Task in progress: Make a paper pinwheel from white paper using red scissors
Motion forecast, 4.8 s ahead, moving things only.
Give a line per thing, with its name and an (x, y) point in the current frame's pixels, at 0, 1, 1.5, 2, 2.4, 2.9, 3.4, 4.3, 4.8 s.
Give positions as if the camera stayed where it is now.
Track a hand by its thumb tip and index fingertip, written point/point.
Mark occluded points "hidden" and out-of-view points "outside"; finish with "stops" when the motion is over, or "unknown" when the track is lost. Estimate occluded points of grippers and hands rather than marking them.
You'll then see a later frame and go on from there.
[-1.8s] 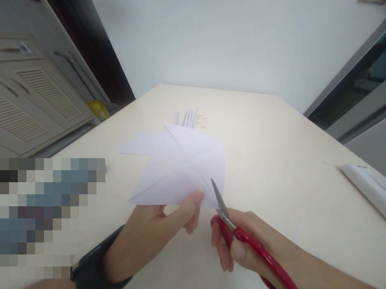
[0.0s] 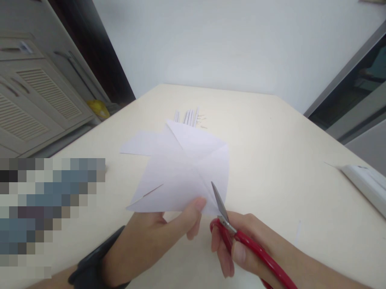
creased white paper square: (186, 171) (187, 172) (187, 172) (189, 172) (188, 171) (189, 174) (189, 172) (192, 173) (193, 175)
left hand: (198, 197)/(185, 234) (199, 199)/(185, 237) (198, 201)/(183, 239) (199, 199)/(188, 236) (199, 201)/(186, 236) (198, 202)/(185, 237) (199, 204)/(184, 238) (202, 204)/(184, 240) (203, 206)/(184, 239)
right hand: (232, 247)/(216, 260) (233, 247)/(214, 258) (229, 249)/(218, 260) (231, 247)/(214, 258) (232, 251)/(220, 263) (234, 249)/(221, 260) (230, 251)/(225, 263) (224, 249)/(222, 260) (226, 248)/(221, 258)

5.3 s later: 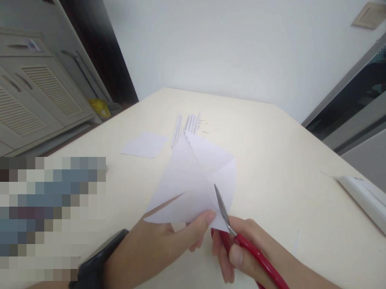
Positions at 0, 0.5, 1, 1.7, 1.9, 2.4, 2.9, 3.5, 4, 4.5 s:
creased white paper square: (198, 181) (199, 183) (195, 182) (200, 187) (200, 187) (200, 187) (202, 189) stops
right hand: (232, 253)/(217, 265) (233, 252)/(212, 263) (231, 253)/(219, 269) (230, 255)/(204, 261) (233, 254)/(203, 258) (229, 248)/(217, 271) (229, 250)/(210, 263) (230, 251)/(204, 261) (228, 249)/(205, 258) (228, 249)/(219, 267)

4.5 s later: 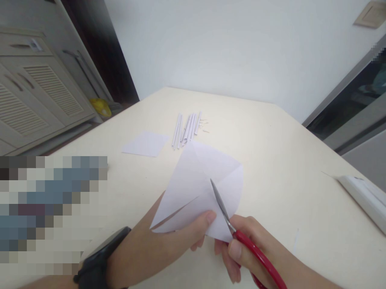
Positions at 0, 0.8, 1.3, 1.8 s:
creased white paper square: (201, 189) (199, 187) (200, 181) (188, 174)
red-handled scissors: (235, 233) (232, 227) (232, 224) (239, 204)
left hand: (209, 214)/(192, 245) (213, 205)/(193, 246) (213, 196)/(199, 239) (192, 183)/(192, 217)
right hand: (227, 246)/(217, 264) (224, 232)/(218, 255) (219, 223)/(212, 244) (244, 199)/(233, 230)

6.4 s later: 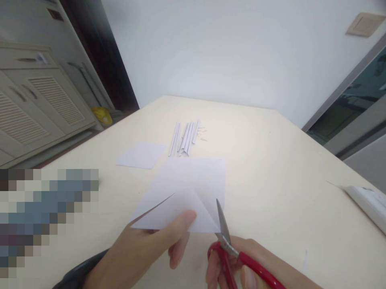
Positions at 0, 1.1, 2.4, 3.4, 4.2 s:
left hand: (191, 209)/(157, 260) (201, 205)/(174, 257) (189, 211)/(157, 261) (188, 212)/(155, 261) (188, 209)/(160, 254)
right hand: (239, 262)/outside outside outside outside/(226, 287) (226, 282)/(224, 287)

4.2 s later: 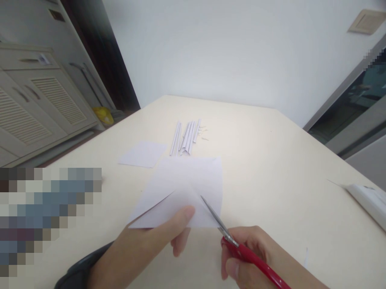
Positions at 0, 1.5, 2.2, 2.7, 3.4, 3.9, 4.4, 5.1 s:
creased white paper square: (185, 192) (191, 196) (189, 198) (187, 197) (193, 199) (192, 199) (196, 203) (195, 202)
left hand: (189, 207)/(163, 249) (195, 215)/(169, 257) (197, 213)/(170, 257) (197, 209)/(171, 256) (202, 213)/(175, 257) (200, 213)/(173, 260) (201, 220)/(175, 264) (202, 220)/(176, 263)
right hand: (227, 276)/(225, 281) (226, 265)/(219, 278) (227, 266)/(232, 282) unknown

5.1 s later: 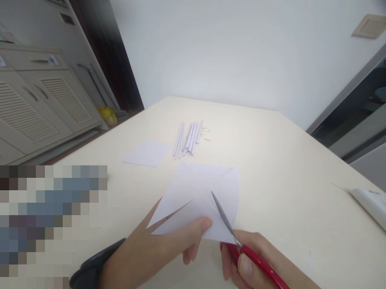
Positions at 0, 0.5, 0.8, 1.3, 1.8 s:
left hand: (206, 218)/(181, 260) (207, 219)/(183, 259) (210, 224)/(186, 262) (211, 225)/(189, 262) (211, 225)/(187, 266)
right hand: (235, 257)/(228, 282) (234, 255)/(227, 283) (232, 254)/(217, 277) (233, 250)/(222, 279) (230, 257)/(225, 280)

